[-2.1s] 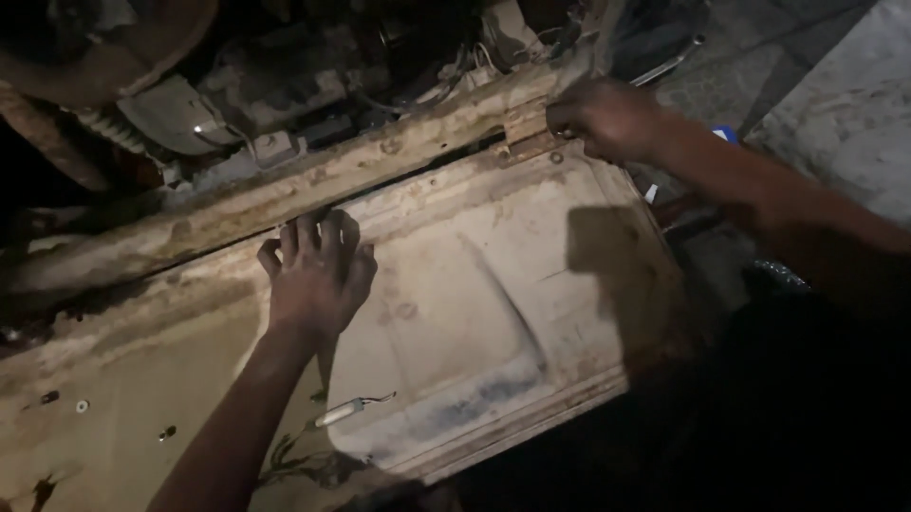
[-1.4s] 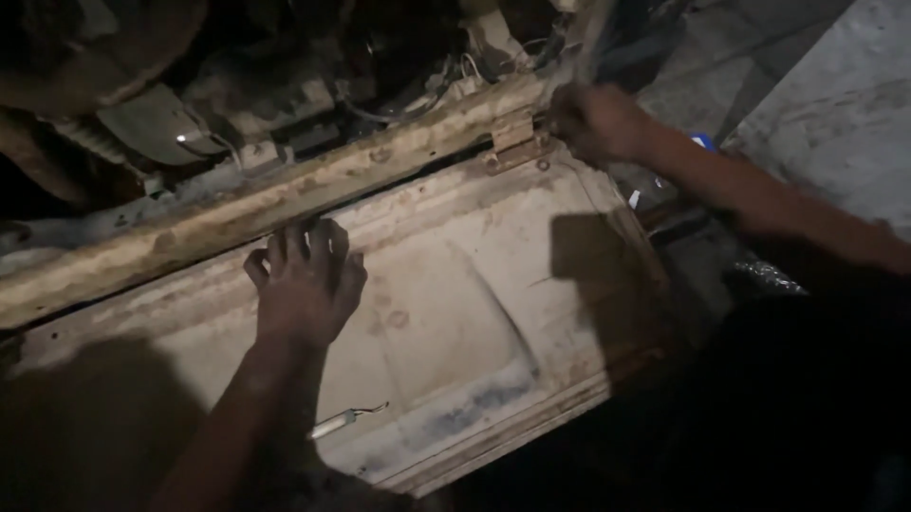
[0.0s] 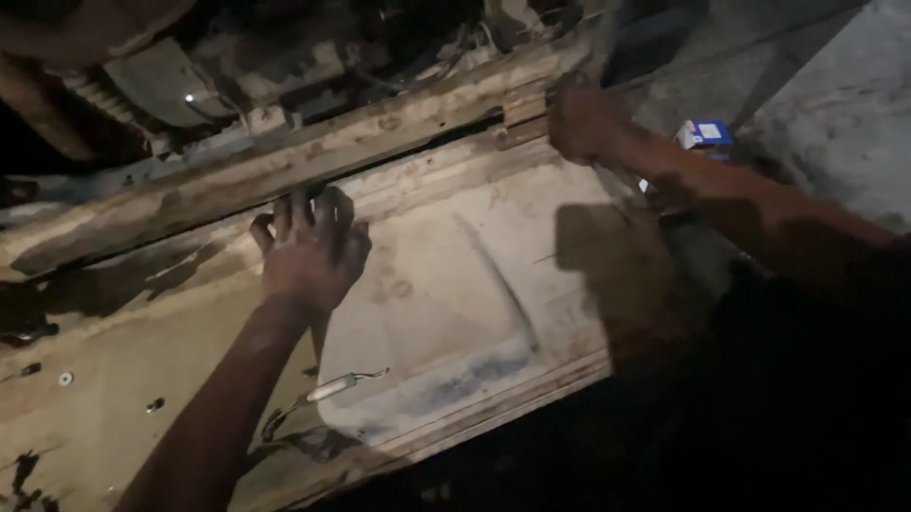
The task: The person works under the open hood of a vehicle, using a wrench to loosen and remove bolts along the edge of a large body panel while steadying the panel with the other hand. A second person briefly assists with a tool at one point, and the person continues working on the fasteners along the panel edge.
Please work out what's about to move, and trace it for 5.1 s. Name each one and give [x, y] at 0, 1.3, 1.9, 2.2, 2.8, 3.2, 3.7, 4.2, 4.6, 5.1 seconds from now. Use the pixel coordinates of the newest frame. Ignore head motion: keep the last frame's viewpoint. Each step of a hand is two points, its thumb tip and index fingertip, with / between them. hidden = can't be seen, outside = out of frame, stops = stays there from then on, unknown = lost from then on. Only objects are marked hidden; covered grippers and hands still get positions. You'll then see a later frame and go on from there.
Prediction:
silver metal wrench: hidden hidden hidden hidden hidden [677, 42] [682, 71] hidden hidden hidden
left hand: [364, 233]/[329, 191] [354, 224]/[317, 182] [360, 226]/[334, 194] [368, 233]/[347, 194] [365, 233]/[333, 190] [370, 232]/[335, 185] [368, 232]/[336, 188] [365, 230]/[331, 187] [371, 229]/[335, 186] [368, 230]/[337, 192]
right hand: [558, 127]/[562, 117] [556, 124]/[552, 105] [541, 133]/[559, 136] [581, 125]/[568, 89] [561, 125]/[563, 113] [581, 119]/[553, 99] [584, 119]/[560, 94] [580, 96]/[570, 77] [579, 116]/[556, 98] [582, 89]/[582, 84]

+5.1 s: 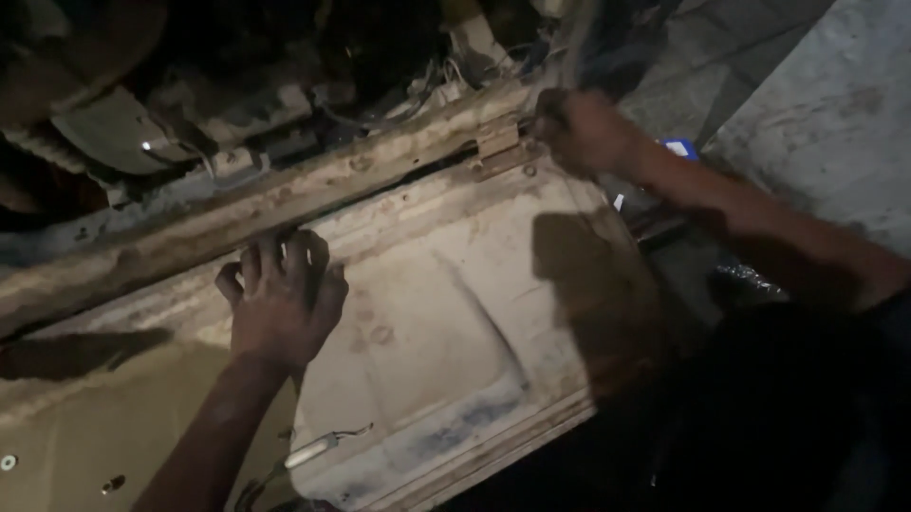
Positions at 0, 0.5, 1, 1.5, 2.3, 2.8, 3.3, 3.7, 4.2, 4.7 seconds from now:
left hand: [337, 278]/[304, 240] [339, 276]/[302, 233] [335, 278]/[297, 236] [335, 275]/[297, 232] [342, 270]/[304, 225] [342, 262]/[300, 218] [342, 270]/[306, 234] [339, 271]/[302, 231] [337, 274]/[300, 234] [338, 274]/[304, 238]
right hand: [542, 128]/[542, 122] [552, 135]/[540, 132] [541, 134]/[522, 122] [548, 107]/[544, 103] [555, 142]/[520, 119] [556, 127]/[537, 105] [540, 123]/[525, 114] [543, 131]/[523, 122] [533, 115]/[536, 112] [530, 149]/[520, 119]

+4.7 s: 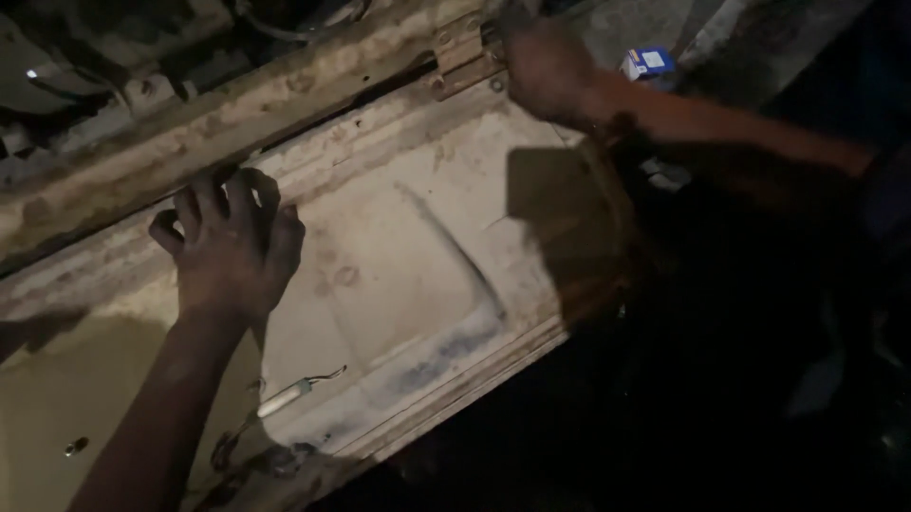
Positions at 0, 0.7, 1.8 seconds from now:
right hand: [507, 73]/[495, 36] [504, 56]/[482, 41] [517, 50]/[505, 30]

